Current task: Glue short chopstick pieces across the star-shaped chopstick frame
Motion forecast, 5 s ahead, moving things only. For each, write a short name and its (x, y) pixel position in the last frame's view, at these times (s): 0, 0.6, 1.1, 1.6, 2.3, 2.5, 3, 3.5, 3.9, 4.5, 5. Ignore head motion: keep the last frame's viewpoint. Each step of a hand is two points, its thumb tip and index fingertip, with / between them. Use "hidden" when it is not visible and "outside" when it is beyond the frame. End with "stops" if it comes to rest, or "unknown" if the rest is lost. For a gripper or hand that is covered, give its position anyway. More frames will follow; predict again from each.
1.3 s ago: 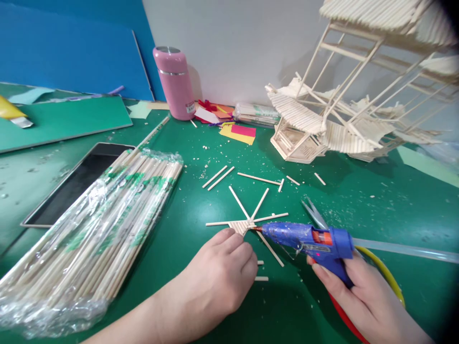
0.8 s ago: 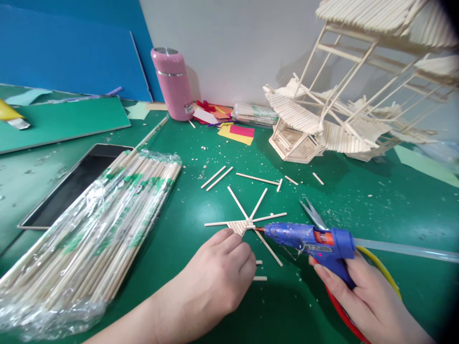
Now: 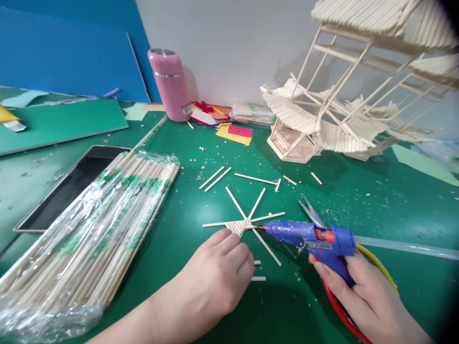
blue hot glue gun: (323, 241) (322, 240) (322, 241) (322, 240) (353, 194) (345, 196) (345, 200) stops
short chopstick piece: (257, 263) (257, 263) (257, 263) (257, 263) (257, 263) (257, 260) (253, 250) (254, 226) (251, 227) stops
left hand: (253, 275)/(253, 270) (252, 274)/(252, 272) (251, 273)/(252, 271) (253, 274)/(252, 272) (251, 268)/(251, 268) (253, 268)/(249, 269) (249, 254)/(256, 259) (244, 242)/(241, 227) (238, 239)/(238, 230) stops
right hand: (321, 270)/(314, 249) (320, 270)/(312, 247) (321, 271)/(312, 248) (320, 270)/(313, 249) (358, 214)/(348, 208) (355, 206)/(348, 206) (266, 261)/(258, 258) (264, 228)/(262, 234) (261, 228)/(257, 231) (258, 230)/(251, 233) (257, 232)/(251, 235)

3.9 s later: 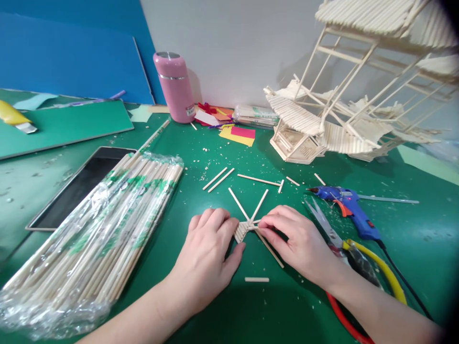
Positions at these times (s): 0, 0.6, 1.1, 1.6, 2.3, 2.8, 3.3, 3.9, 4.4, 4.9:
right hand: (264, 229)/(260, 231) (261, 231)/(254, 233) (260, 233)/(255, 236) (259, 233)/(254, 237) (264, 233)/(265, 237) (263, 231)/(263, 238) (264, 231)/(264, 240) (257, 230)/(264, 237) (267, 221)/(266, 227) (265, 233)/(265, 236)

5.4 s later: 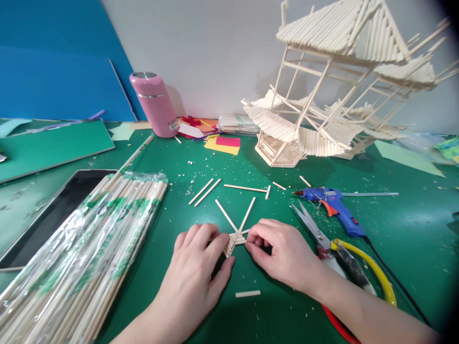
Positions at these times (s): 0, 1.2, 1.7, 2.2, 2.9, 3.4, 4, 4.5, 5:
short chopstick piece: (247, 293) (247, 293) (252, 294) (254, 287) (244, 255) (239, 249) (243, 248) stops
left hand: (228, 256)/(232, 246) (226, 252)/(230, 233) (252, 297)/(253, 301) (249, 289)/(249, 300) (235, 264)/(244, 265) (232, 257)/(239, 258) (231, 256)/(231, 238) (231, 252)/(231, 242) (233, 249)/(232, 243)
right hand: (252, 242)/(252, 249) (314, 234)/(306, 202) unknown

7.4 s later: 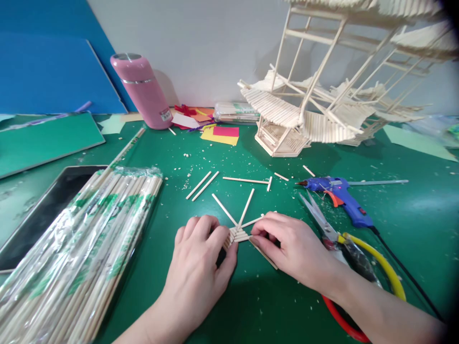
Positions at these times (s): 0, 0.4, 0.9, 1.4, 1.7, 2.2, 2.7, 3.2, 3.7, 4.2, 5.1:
red and yellow handled scissors: (341, 248) (341, 248) (341, 248) (341, 248) (341, 248) (341, 248) (341, 248) (341, 248) (338, 257) (352, 261) (323, 272)
short chopstick piece: (244, 238) (244, 238) (244, 239) (244, 241) (247, 242) (249, 253) (248, 254) (242, 249) (231, 249) (218, 237) (218, 242)
left hand: (233, 241)/(230, 245) (234, 241)/(230, 245) (233, 241)/(230, 245) (235, 243)/(232, 235) (237, 251)/(242, 241) (241, 256)/(251, 250) (239, 258)/(249, 259) (231, 258)/(245, 256) (228, 259)/(237, 259) (219, 242)/(228, 247) (224, 244)/(231, 252)
right hand: (257, 237)/(260, 245) (257, 237)/(258, 245) (258, 236)/(259, 245) (258, 239)/(262, 248) (262, 241)/(265, 250) (258, 252)/(263, 259) (259, 252)/(259, 253) (351, 245)/(346, 235) (352, 281)/(352, 248) (358, 277)/(358, 254) (312, 302)/(303, 252)

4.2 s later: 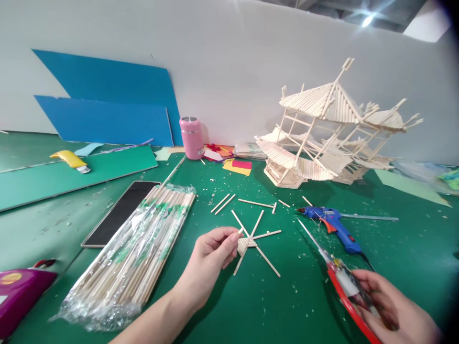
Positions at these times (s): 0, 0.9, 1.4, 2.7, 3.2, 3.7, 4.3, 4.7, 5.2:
red and yellow handled scissors: (344, 280) (314, 275) (290, 284) (287, 283) (285, 288) (290, 294) (294, 295) (292, 296) (291, 290)
short chopstick piece: (240, 232) (240, 235) (246, 242) (248, 243) (247, 245) (250, 253) (249, 255) (247, 258) (247, 251)
left hand: (241, 234)/(245, 242) (245, 235)/(247, 245) (247, 244)/(251, 249) (248, 248)/(253, 261) (247, 248)/(249, 262) (252, 258)/(254, 272) (248, 258)/(251, 270) (243, 262)/(247, 275) (245, 253)/(249, 263)
right hand: (351, 297)/(352, 277) (307, 304)/(301, 262) (296, 316)/(287, 260) (289, 316)/(287, 260) (288, 311)/(281, 273) (288, 314)/(285, 286) (297, 320)/(293, 294) (294, 321)/(288, 294) (290, 308)/(286, 288)

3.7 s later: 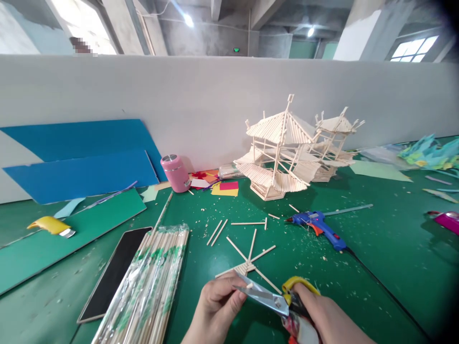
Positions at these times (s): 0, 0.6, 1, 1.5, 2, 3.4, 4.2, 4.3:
short chopstick piece: (247, 287) (247, 289) (244, 294) (244, 286) (243, 277) (244, 281) (246, 281) (245, 278)
left hand: (249, 292)/(254, 304) (246, 293)/(252, 303) (241, 301)/(248, 310) (241, 290)/(248, 297) (242, 282)/(248, 297) (241, 287)/(250, 295) (244, 288)/(251, 299) (244, 287)/(252, 291)
right hand: (295, 334)/(288, 305) (303, 338)/(295, 312) (300, 340)/(291, 315) (295, 328)/(288, 308) (286, 322)/(288, 312) (288, 324)/(289, 315) (289, 322)/(292, 314) (288, 319)/(290, 311)

